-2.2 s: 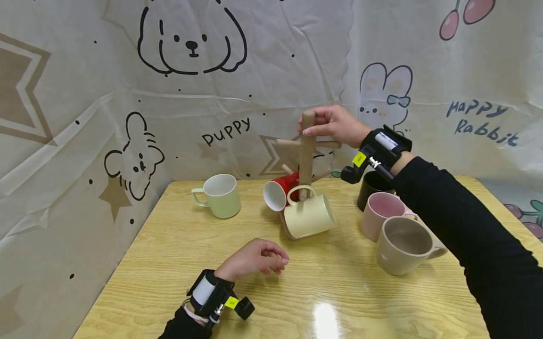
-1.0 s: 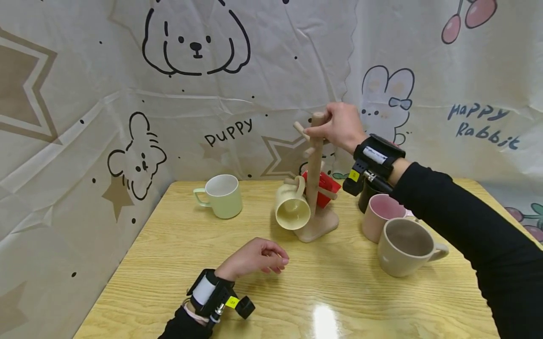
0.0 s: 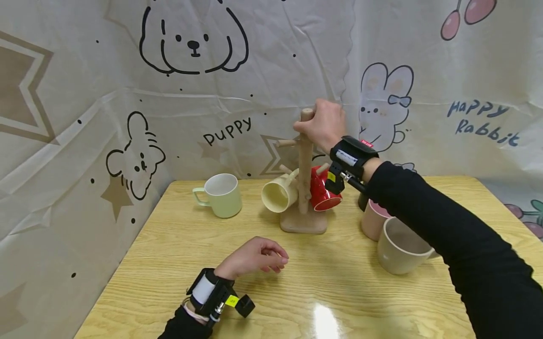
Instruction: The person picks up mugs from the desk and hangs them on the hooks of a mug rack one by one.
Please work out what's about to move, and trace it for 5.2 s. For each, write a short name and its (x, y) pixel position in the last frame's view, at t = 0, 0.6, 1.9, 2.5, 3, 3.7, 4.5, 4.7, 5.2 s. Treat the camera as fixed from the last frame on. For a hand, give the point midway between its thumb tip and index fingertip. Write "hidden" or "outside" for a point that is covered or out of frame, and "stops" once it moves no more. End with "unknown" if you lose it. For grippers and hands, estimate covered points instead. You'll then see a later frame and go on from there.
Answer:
left hand: (281, 256) (282, 257) (282, 257) (281, 257) (257, 233) (189, 185) (198, 197) (201, 202) (201, 202)
right hand: (298, 125) (296, 106) (356, 206) (357, 212) (357, 214) (352, 218) (349, 221) stops

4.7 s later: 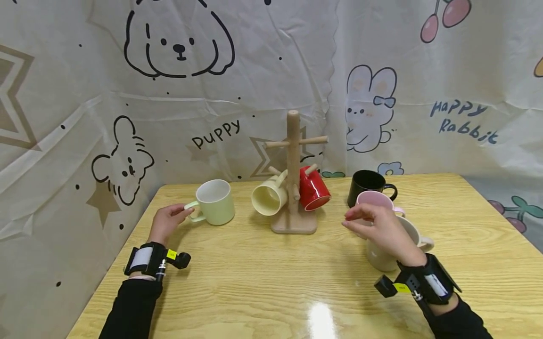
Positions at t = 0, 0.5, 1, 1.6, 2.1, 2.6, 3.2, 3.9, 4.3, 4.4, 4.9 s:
pale green ribbed mug: (216, 202) (216, 203) (219, 208) (242, 217) (274, 232) (302, 239) (307, 243) (306, 247) (307, 251) stops
left hand: (190, 205) (191, 205) (192, 209) (209, 212) (237, 221) (261, 228) (267, 231) (267, 236) (269, 238) stops
right hand: (336, 220) (335, 220) (336, 220) (336, 220) (335, 220) (336, 220) (337, 220) (337, 220) (331, 212) (328, 208) (301, 236)

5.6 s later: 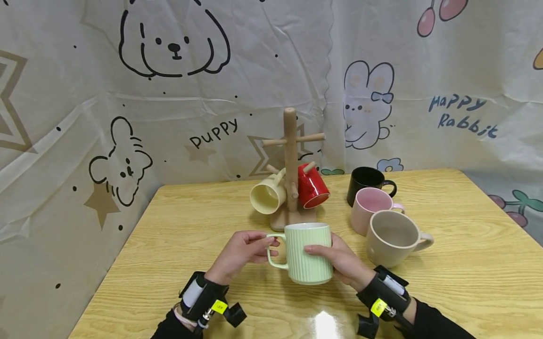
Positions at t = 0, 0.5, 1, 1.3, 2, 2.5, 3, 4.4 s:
pale green ribbed mug: (308, 253) (312, 245) (316, 228) (317, 221) (316, 221) (313, 220) (307, 220) (305, 217)
right hand: (299, 237) (304, 229) (312, 218) (313, 211) (312, 212) (309, 212) (304, 216) (304, 213)

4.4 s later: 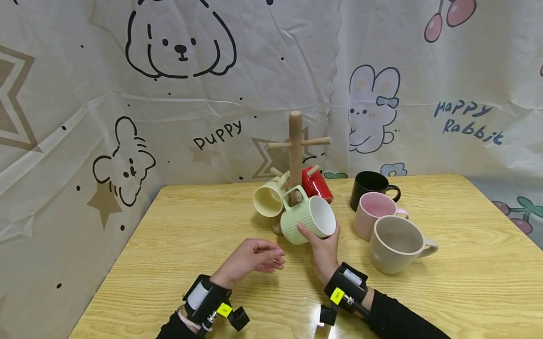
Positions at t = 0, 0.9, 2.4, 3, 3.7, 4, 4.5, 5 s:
left hand: (277, 250) (278, 250) (276, 249) (264, 249) (259, 255) stops
right hand: (308, 216) (314, 216) (331, 217) (413, 215) (417, 241) (414, 240) (412, 241) (414, 232)

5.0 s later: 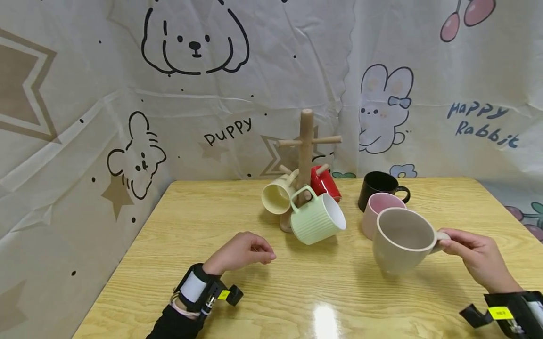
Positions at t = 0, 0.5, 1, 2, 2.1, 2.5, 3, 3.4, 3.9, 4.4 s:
large beige mug: (404, 241) (378, 239) (340, 240) (313, 238) (311, 240) (309, 249) (308, 246) (301, 251) (298, 254) (297, 254)
left hand: (269, 254) (269, 254) (271, 255) (272, 258) (272, 258) (272, 252) (269, 219) (285, 231) (292, 239) (291, 240)
right hand: (423, 234) (405, 226) (370, 226) (341, 223) (339, 225) (336, 229) (336, 233) (331, 237) (325, 239) (323, 241)

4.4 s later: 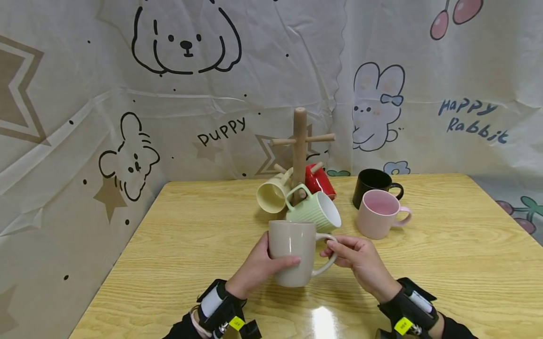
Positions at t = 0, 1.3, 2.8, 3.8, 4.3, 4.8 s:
large beige mug: (292, 252) (271, 230) (246, 166) (251, 165) (261, 167) (270, 168)
left hand: (287, 239) (264, 219) (238, 164) (244, 162) (254, 161) (262, 162)
right hand: (318, 239) (345, 217) (342, 220) (339, 224) stops

